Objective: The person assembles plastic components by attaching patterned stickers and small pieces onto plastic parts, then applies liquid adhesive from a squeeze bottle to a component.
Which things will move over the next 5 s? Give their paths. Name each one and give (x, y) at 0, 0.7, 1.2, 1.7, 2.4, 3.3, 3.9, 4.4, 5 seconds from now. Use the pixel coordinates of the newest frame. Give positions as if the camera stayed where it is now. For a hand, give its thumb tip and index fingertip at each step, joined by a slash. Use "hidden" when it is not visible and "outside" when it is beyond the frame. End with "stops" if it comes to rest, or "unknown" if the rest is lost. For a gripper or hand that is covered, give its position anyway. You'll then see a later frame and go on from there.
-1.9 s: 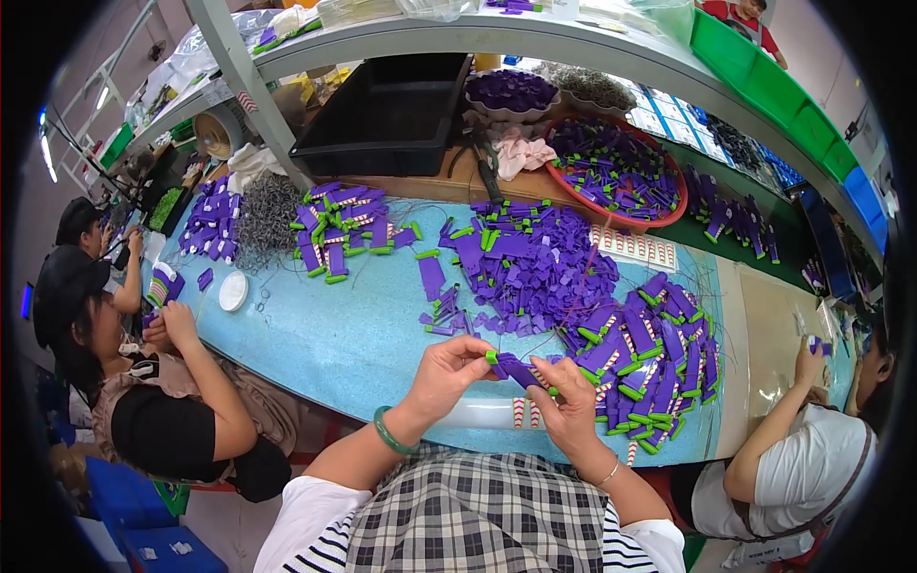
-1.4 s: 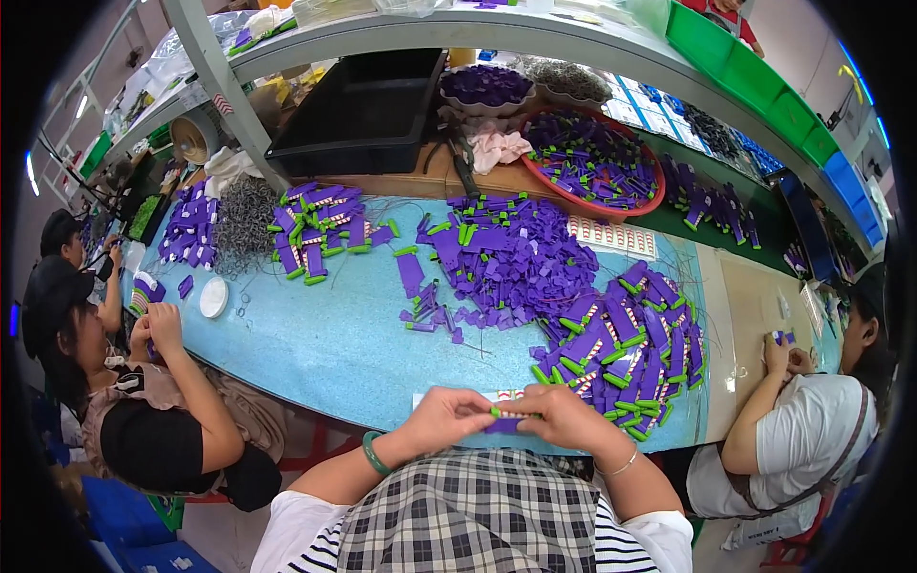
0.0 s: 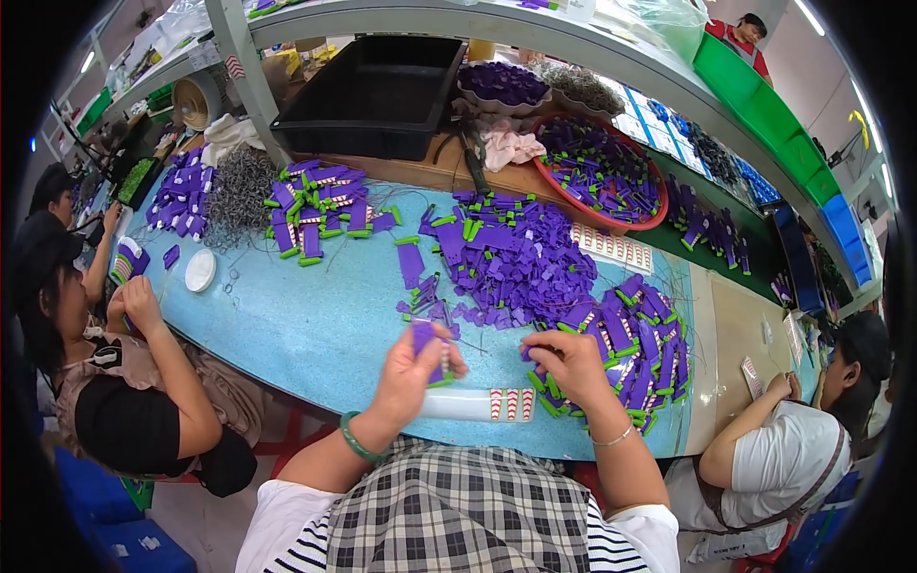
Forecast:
purple plastic panel with green tip: (428, 352) (494, 394) hidden hidden hidden hidden hidden hidden hidden
purple plastic panel with green tip: (410, 261) (410, 261) (409, 269) (408, 277) (468, 385) (481, 367) (479, 369) (478, 374) (491, 382)
white sticker backing strip: (473, 404) (473, 404) (473, 404) (462, 400) (458, 405) (422, 394) stops
red and white chevron sticker: (496, 405) (496, 405) (496, 405) (490, 405) (483, 404) (499, 373) (498, 376) (498, 379) (509, 388)
left hand: (439, 342)/(447, 337) (502, 401)/(499, 400) (416, 287)/(431, 267) (391, 275)/(408, 258) (477, 401)/(482, 392) (478, 380)/(492, 355) (478, 387)/(491, 357) (491, 399)/(500, 370) (491, 392)/(507, 395)
right hand: (536, 351)/(530, 345) (500, 387)/(508, 383) (611, 334)/(617, 327) (496, 405)/(496, 388) (495, 395)/(499, 391) (495, 386)/(502, 385) (492, 389)/(501, 386) (493, 393)/(503, 391) (487, 402)/(502, 364)

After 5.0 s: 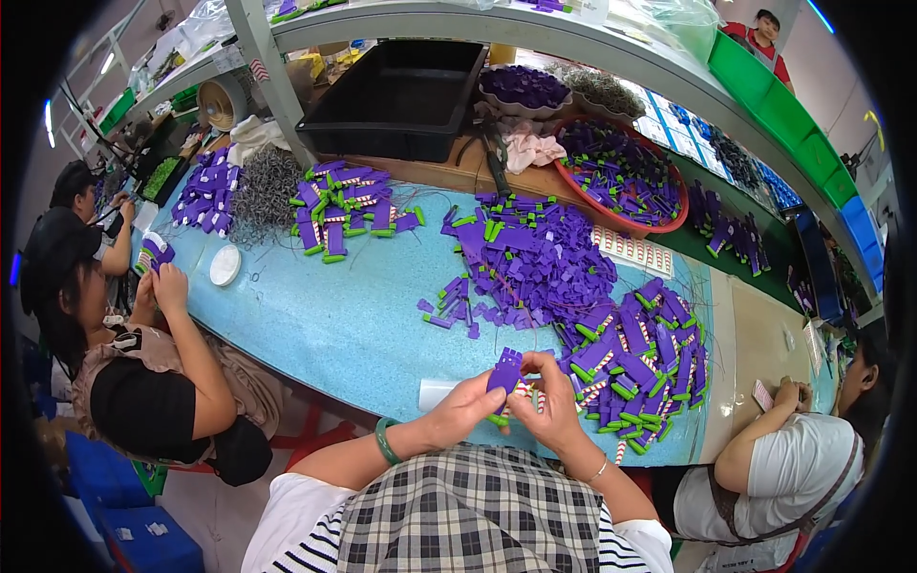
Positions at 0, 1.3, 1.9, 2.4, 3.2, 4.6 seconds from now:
purple plastic panel with green tip: (504, 380) (503, 419) (522, 401) (520, 382) (511, 385) (409, 338)
red and white chevron sticker: (523, 387) (519, 418) (535, 407) (537, 381) (523, 385) (425, 341)
small purple and green piece: hidden hidden hidden (463, 347) (487, 372) (430, 359)
left hand: (505, 390)/(521, 394) (486, 421)/(494, 422) (505, 404)/(503, 394) (456, 359)/(454, 350) (485, 384)/(490, 370) (413, 332)/(423, 325)
right hand: (501, 401)/(518, 364) (494, 387)/(500, 404) (524, 402)/(524, 387) (519, 398)/(511, 375) (526, 403)/(520, 379) (547, 359)/(548, 359)

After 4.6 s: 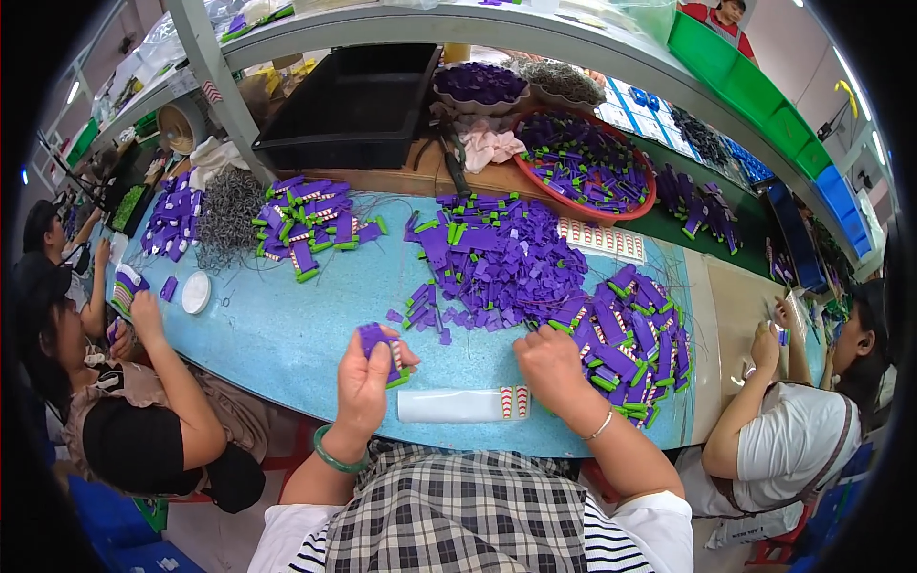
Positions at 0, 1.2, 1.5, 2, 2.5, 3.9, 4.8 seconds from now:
purple plastic panel with green tip: (381, 352) (570, 368) hidden hidden hidden hidden hidden
purple plastic panel with green tip: (434, 248) (434, 248) (435, 246) (447, 369) (461, 389) (470, 379) (490, 418)
white sticker backing strip: (463, 405) (463, 405) (463, 405) (465, 413) (410, 411) stops
red and white chevron sticker: (397, 354) (584, 376) hidden hidden hidden hidden hidden
red and white chevron sticker: (506, 403) (506, 403) (506, 403) (493, 410) (492, 393) (491, 382) (473, 424)
left hand: (384, 346)/(394, 338) (468, 315)/(474, 296) (422, 251)/(434, 236) (452, 368)/(455, 354) (482, 400)/(479, 404) (485, 403)/(491, 372) (495, 407)/(490, 439)
right hand: (524, 358)/(526, 358) (583, 341)/(586, 336) (543, 387)/(544, 370) (499, 400)/(499, 399) (501, 392)/(504, 379) (486, 395)/(497, 396) (482, 408)/(476, 402)

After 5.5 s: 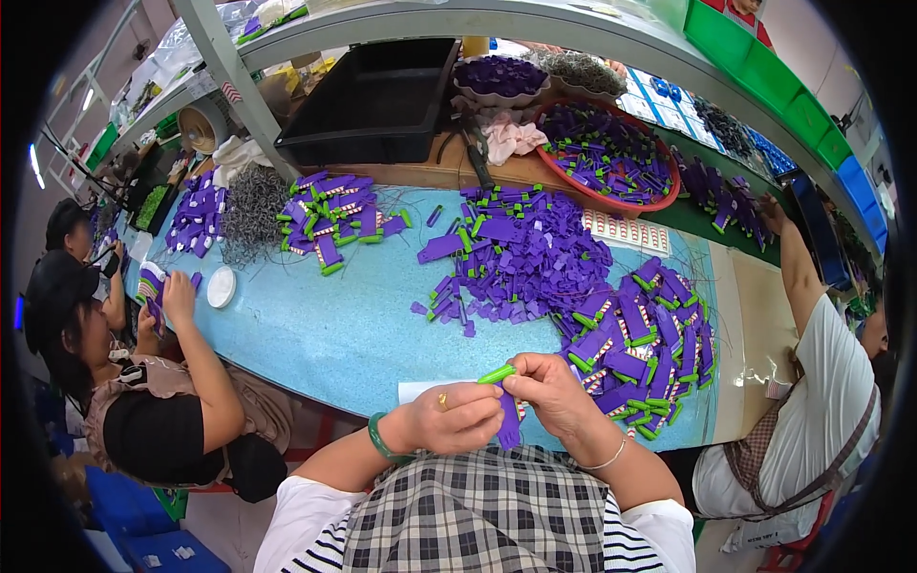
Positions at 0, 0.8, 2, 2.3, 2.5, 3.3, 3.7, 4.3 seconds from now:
purple plastic panel with green tip: (506, 411) (552, 348) (511, 363) (505, 375) (514, 386) (525, 396) stops
red and white chevron sticker: (520, 410) (566, 353) (528, 360) (519, 374) (524, 380) (535, 407) stops
small purple and green piece: hidden hidden (484, 363) (480, 365) (484, 379) (523, 423) stops
left hand: (489, 410)/(498, 418) (492, 352)/(486, 343) (485, 372)/(487, 356) (478, 374)/(479, 361) (481, 387)/(483, 374) (493, 424)/(495, 425) stops
right hand: (503, 379)/(505, 389) (542, 371)/(541, 359) (518, 379)/(511, 358) (524, 391)/(516, 366) (532, 400)/(517, 373) (532, 390)/(557, 376) (519, 392)/(551, 385) (523, 386)/(546, 387)

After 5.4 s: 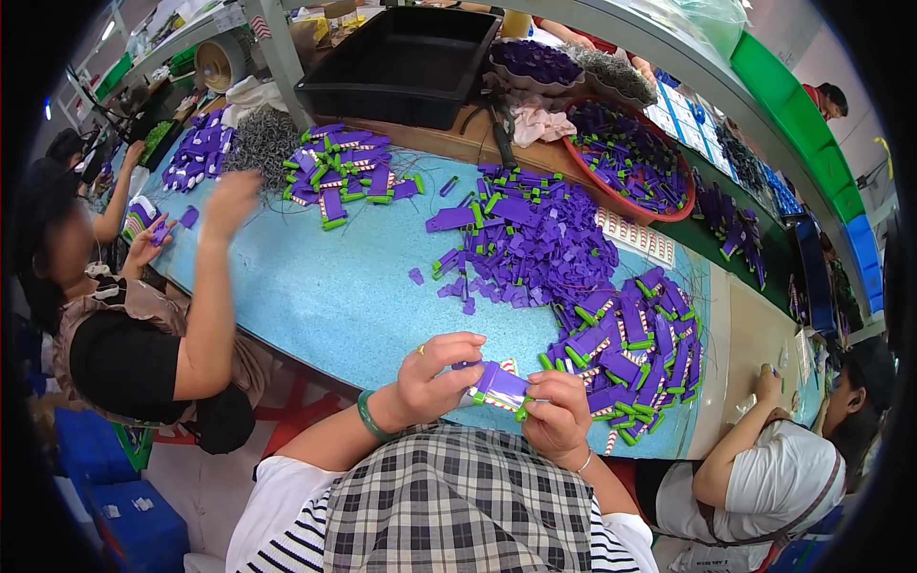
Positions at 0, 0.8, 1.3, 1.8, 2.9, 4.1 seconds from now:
purple plastic panel with green tip: (500, 387) (486, 358) (426, 310) (387, 289) (535, 374) hidden
white sticker backing strip: (461, 394) (461, 394) (461, 394) (461, 394) (461, 394) (420, 369)
red and white chevron sticker: (500, 403) (503, 359) hidden hidden (544, 384) hidden
red and white chevron sticker: (507, 368) (507, 368) (507, 368) (507, 368) hidden (488, 392)
small purple and green piece: (479, 397) (503, 378) hidden hidden hidden hidden
left hand: (477, 372)/(479, 369) (497, 368)/(503, 352) (435, 323)/(439, 320) (398, 288)/(405, 281) (534, 346)/(534, 345) (480, 367)/(486, 357)
right hand: (524, 397)/(530, 403) (509, 386)/(511, 379) (534, 318)/(544, 321) (514, 306)/(518, 301) (558, 342)/(565, 341) (496, 377)/(500, 371)

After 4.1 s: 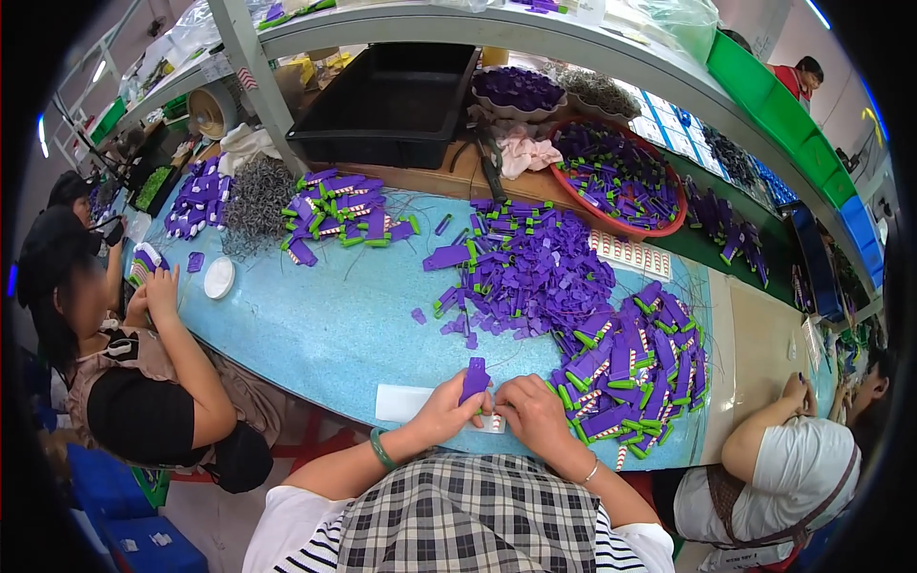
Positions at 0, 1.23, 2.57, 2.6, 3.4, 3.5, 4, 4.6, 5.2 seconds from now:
purple plastic panel with green tip: (474, 382) (490, 376) (500, 422) (505, 422) (502, 425) (502, 423) (533, 378) (506, 378) (502, 381)
red and white chevron sticker: (496, 421) (509, 384) (493, 426) (503, 430) (518, 425) (513, 408) (549, 381) (524, 375) (520, 380)
small purple and green piece: hidden hidden hidden hidden hidden hidden hidden (464, 334) (471, 369)
left hand: (486, 397)/(492, 387) (487, 400)/(503, 360) (515, 408)/(509, 442) (510, 406)/(506, 428) (485, 424)/(487, 431) (484, 423)/(487, 429) (500, 367)/(493, 356) (450, 341)/(451, 332) (474, 380)/(474, 365)
right hand: (502, 406)/(506, 400) (503, 396)/(512, 393) (512, 401)/(490, 399) (524, 394)/(497, 389) (496, 394)/(489, 415) (499, 405)/(494, 430) (531, 392)/(533, 373) (511, 392)/(503, 365) (516, 395)/(515, 366)

